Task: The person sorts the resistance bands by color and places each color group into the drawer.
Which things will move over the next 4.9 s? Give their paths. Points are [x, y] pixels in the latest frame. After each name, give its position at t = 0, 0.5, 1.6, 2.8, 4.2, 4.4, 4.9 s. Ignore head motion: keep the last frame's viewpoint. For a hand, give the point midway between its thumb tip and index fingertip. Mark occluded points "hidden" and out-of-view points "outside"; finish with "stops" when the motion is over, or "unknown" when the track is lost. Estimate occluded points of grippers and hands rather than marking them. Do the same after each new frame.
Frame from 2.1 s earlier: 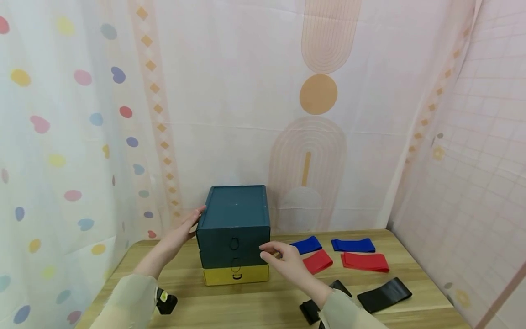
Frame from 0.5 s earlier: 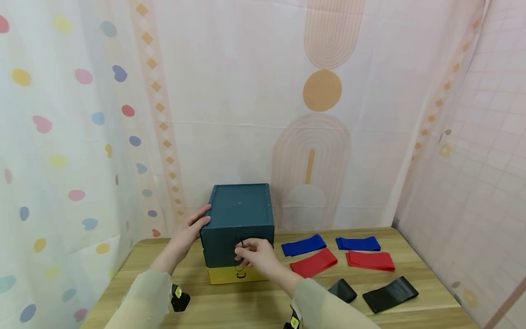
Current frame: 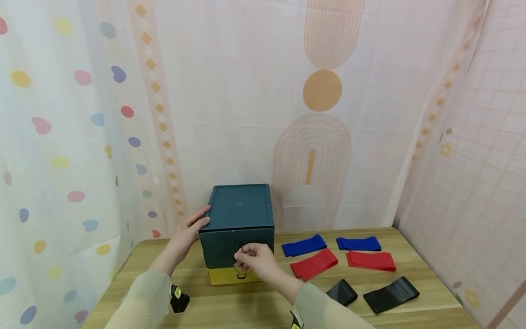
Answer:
teal drawer with loop handle: [238, 240] [236, 244] [235, 252] [234, 262] stops
right hand: [224, 254] [224, 260] [221, 276] [222, 293] [300, 290] [316, 277] [333, 269]

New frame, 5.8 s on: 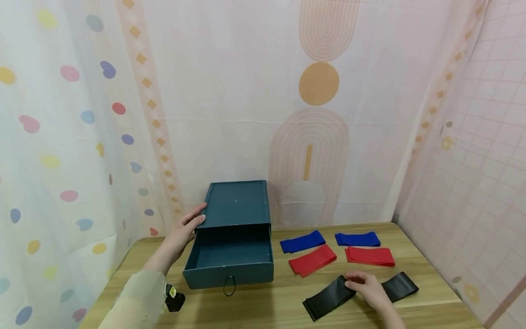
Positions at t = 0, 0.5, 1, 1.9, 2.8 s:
black resistance band: [330, 298] [329, 299] [327, 300] [326, 301] [321, 285]
right hand: [331, 276] [330, 279] [331, 283] [327, 280] [316, 261]

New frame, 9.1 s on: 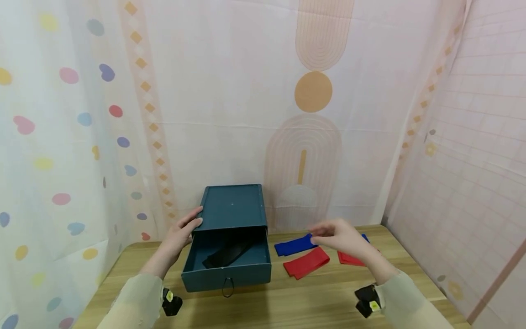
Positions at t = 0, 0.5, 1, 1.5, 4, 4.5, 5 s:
black resistance band: [367, 292] [367, 292] [367, 292] [367, 292] hidden [383, 288] [377, 276]
right hand: [297, 235] [343, 251] [374, 259] [384, 266] unknown

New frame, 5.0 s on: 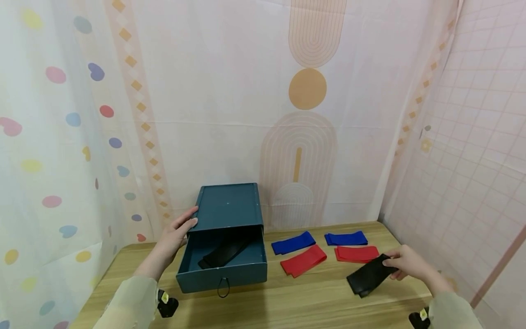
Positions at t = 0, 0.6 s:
black resistance band: [372, 275] [351, 251]
right hand: [370, 257] [344, 236]

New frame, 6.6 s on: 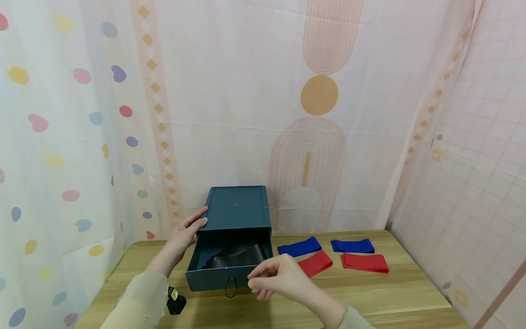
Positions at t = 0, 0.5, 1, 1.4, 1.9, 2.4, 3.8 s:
teal drawer with loop handle: [231, 268] [231, 268] [231, 268] [231, 267] [231, 266] [232, 259] [235, 241]
right hand: [238, 278] [232, 292] [219, 291] [215, 290] [215, 286] [216, 277] [220, 252]

